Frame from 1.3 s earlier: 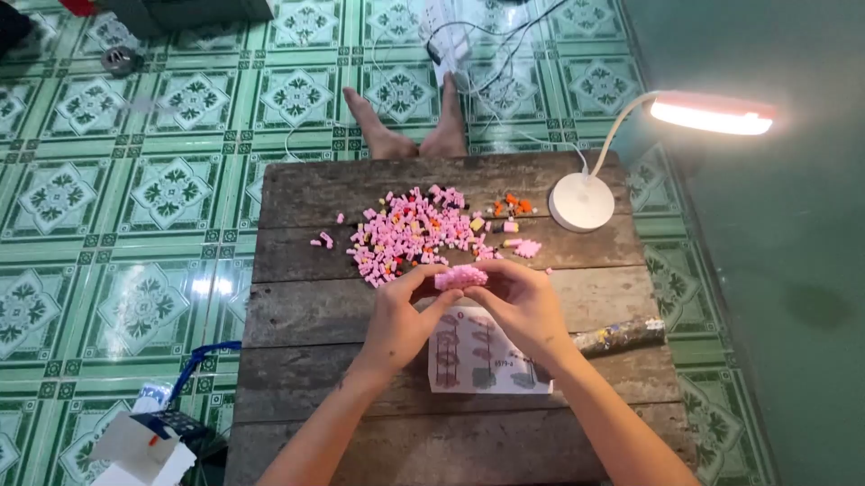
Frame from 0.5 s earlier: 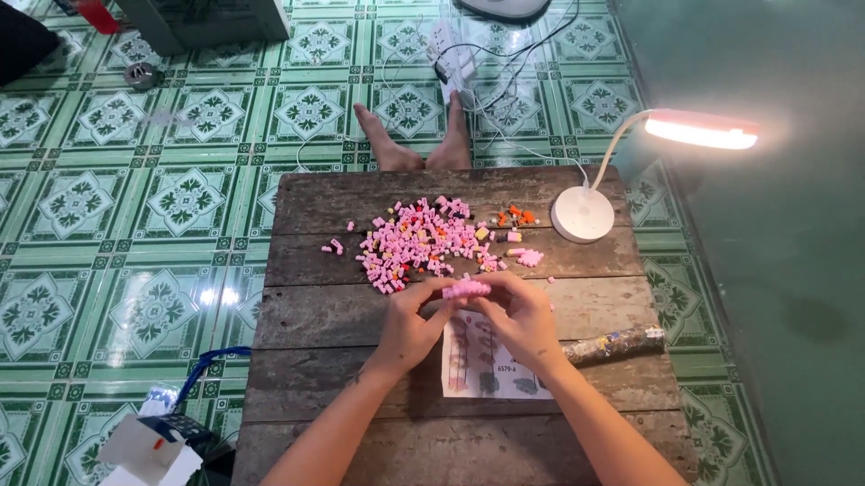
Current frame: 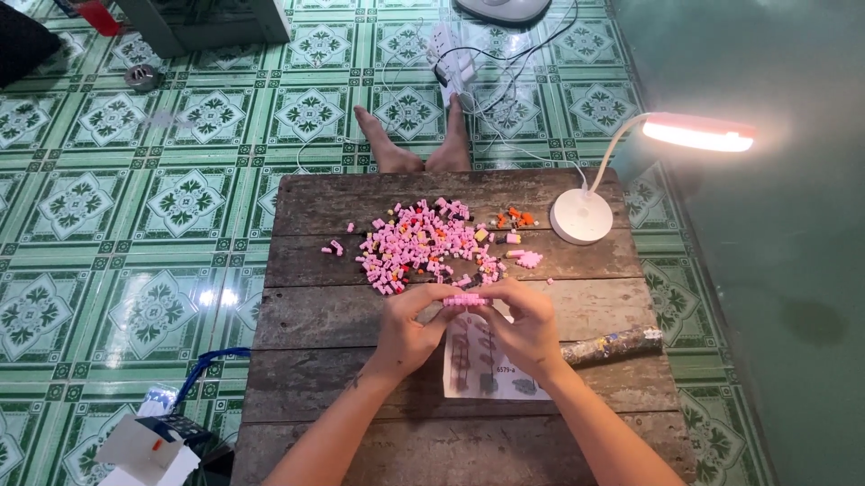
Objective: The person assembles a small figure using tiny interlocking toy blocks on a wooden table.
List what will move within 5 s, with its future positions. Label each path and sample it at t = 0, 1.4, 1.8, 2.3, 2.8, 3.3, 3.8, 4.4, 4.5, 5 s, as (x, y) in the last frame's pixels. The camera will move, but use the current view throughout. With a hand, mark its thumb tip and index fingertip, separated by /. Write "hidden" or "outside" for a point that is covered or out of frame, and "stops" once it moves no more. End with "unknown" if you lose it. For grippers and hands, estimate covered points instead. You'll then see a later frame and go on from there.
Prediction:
left hand: (465, 303)/(466, 293) (457, 309)/(451, 273) (470, 329)/(466, 293) (461, 304)/(462, 297) (460, 307)/(466, 297) (468, 311)/(471, 301) (467, 310)/(470, 301) (468, 306)/(472, 297) (470, 308)/(474, 293) (471, 316)/(463, 281)
right hand: (473, 305)/(470, 296) (476, 319)/(487, 267) (480, 298)/(475, 292) (475, 309)/(474, 298) (471, 306)/(468, 297) (467, 308)/(465, 296) (471, 309)/(469, 300) (466, 307)/(464, 293) (464, 306)/(464, 292) (482, 297)/(473, 285)

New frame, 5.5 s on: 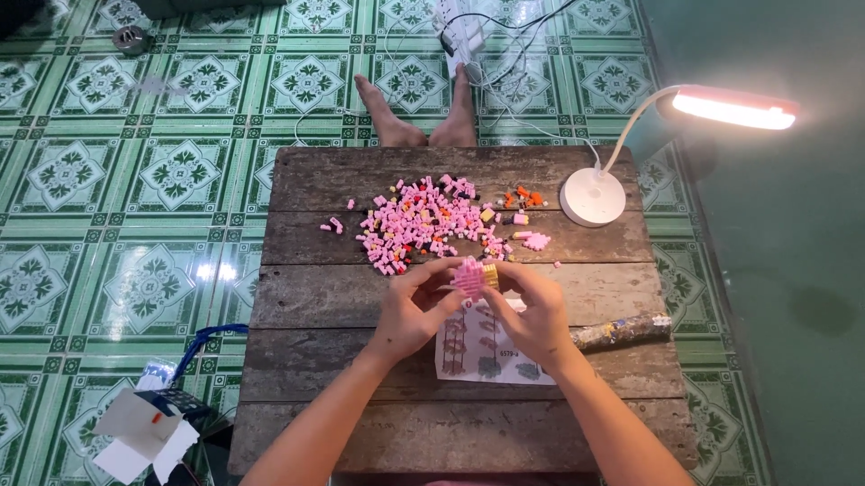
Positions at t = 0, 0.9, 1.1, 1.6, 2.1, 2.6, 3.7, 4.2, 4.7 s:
pink and yellow block figure: (473, 278) (354, 306) (348, 308) stops
paper instruction sheet: (492, 344) (492, 344) (492, 344) (495, 342) (508, 341) stops
hammer with worn handle: (618, 332) (618, 332) (618, 332) (616, 326) (617, 338) (596, 330) stops
left hand: (467, 295)/(464, 262) (343, 313)/(351, 300) (320, 312)/(344, 293) (436, 375)/(456, 362) (452, 372)/(471, 364) (432, 327)/(442, 320) (461, 362)/(466, 354) (471, 379)/(460, 357) (458, 368)/(461, 355)
right hand: (482, 288)/(481, 264) (516, 383)/(508, 339) (528, 374)/(519, 330) (532, 365)/(526, 338) (536, 372)/(528, 340) (511, 328)/(513, 305) (492, 356)/(492, 347) (481, 368)/(480, 363) (470, 367)/(471, 367)

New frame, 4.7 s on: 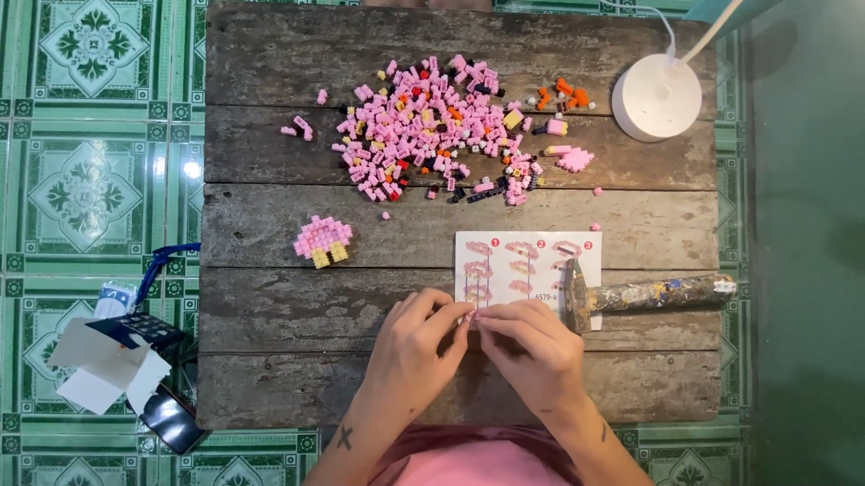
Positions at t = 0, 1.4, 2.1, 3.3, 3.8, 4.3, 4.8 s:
right hand: (480, 323)/(482, 326) (463, 167)/(479, 169) (501, 324)/(513, 329) (484, 330)/(483, 323) (519, 199)/(525, 199) (522, 185)/(510, 175) (522, 194)/(526, 192)

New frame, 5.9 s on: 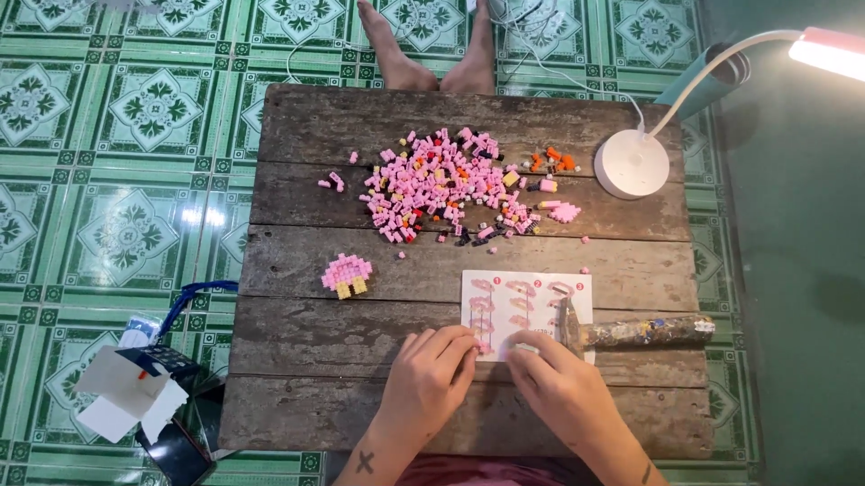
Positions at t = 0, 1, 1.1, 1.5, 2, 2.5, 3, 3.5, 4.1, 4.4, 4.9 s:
left hand: (473, 353)/(475, 342) (473, 353)/(473, 344) (473, 352)/(473, 345) (472, 351)/(473, 345) (376, 242)/(395, 231) (400, 233)/(390, 237) (463, 326)/(450, 336) (467, 347)/(470, 337) stops
right hand: (514, 359)/(515, 360) (495, 359)/(494, 354) (495, 359)/(493, 353) (496, 361)/(490, 356) (496, 356)/(489, 355) (495, 355)/(492, 348) (499, 345)/(490, 345) (486, 347)/(485, 341) (485, 347)/(481, 339) (484, 346)/(482, 340) (491, 350)/(482, 340)

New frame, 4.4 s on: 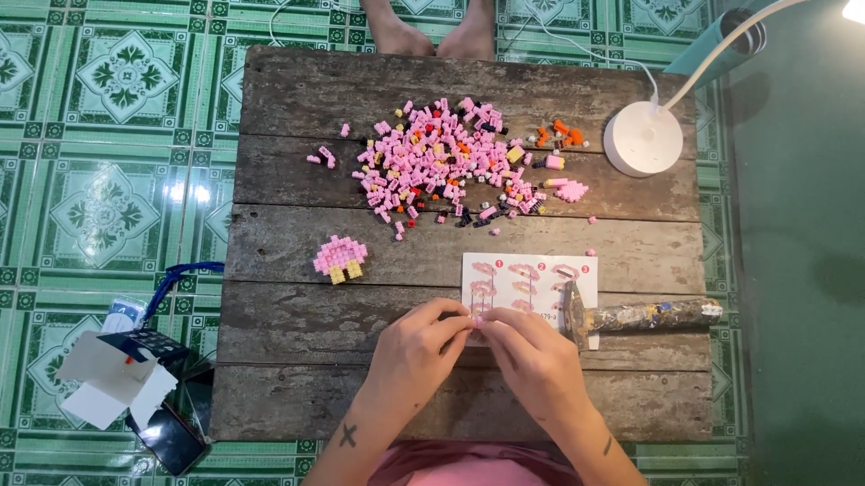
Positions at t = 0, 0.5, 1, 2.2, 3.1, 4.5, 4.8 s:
small pink block assembly: (477, 320) (478, 318) (487, 324) (548, 318) stops
left hand: (466, 329)/(470, 322) (463, 329)/(472, 322) (469, 334)/(470, 316) (442, 212)/(445, 210) (427, 193)/(440, 180) (501, 231)/(494, 217) (503, 231)/(498, 218)
right hand: (485, 331)/(484, 324) (492, 335)/(483, 324) (530, 335)/(528, 314) (477, 197)/(478, 188) (459, 200)/(456, 193) (500, 230)/(499, 218) (506, 232)/(504, 215)

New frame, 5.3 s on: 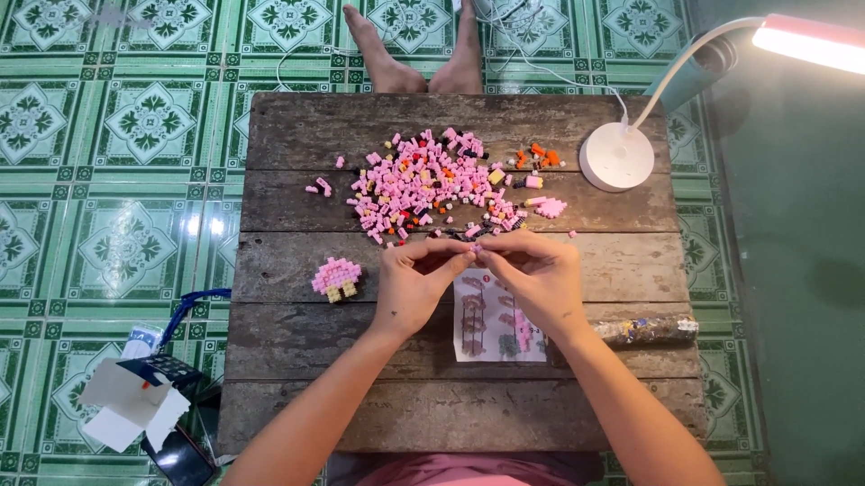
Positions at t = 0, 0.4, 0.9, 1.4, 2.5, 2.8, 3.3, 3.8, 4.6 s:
small pink block assembly: (524, 332) (524, 332) (524, 332) (508, 321) (475, 332) (473, 332) (472, 333) (470, 333) (462, 336)
tiny pink block: (474, 248) (499, 242) (517, 272) hidden hidden hidden hidden hidden hidden
left hand: (477, 256)/(475, 243) (491, 286)/(488, 247) (496, 359)/(486, 337) (503, 366)/(511, 347) (468, 380)/(476, 345) (468, 379)/(475, 345) (467, 377)/(475, 346) (465, 381)/(475, 345) (458, 371)/(471, 350)
right hand: (481, 254)/(479, 240) (498, 251)/(502, 235) (524, 273)/(514, 271) (525, 303)/(520, 295) (479, 326)/(475, 319) (473, 331)/(470, 326) (471, 333)/(469, 325) (473, 332)/(468, 323) (423, 214)/(428, 207)

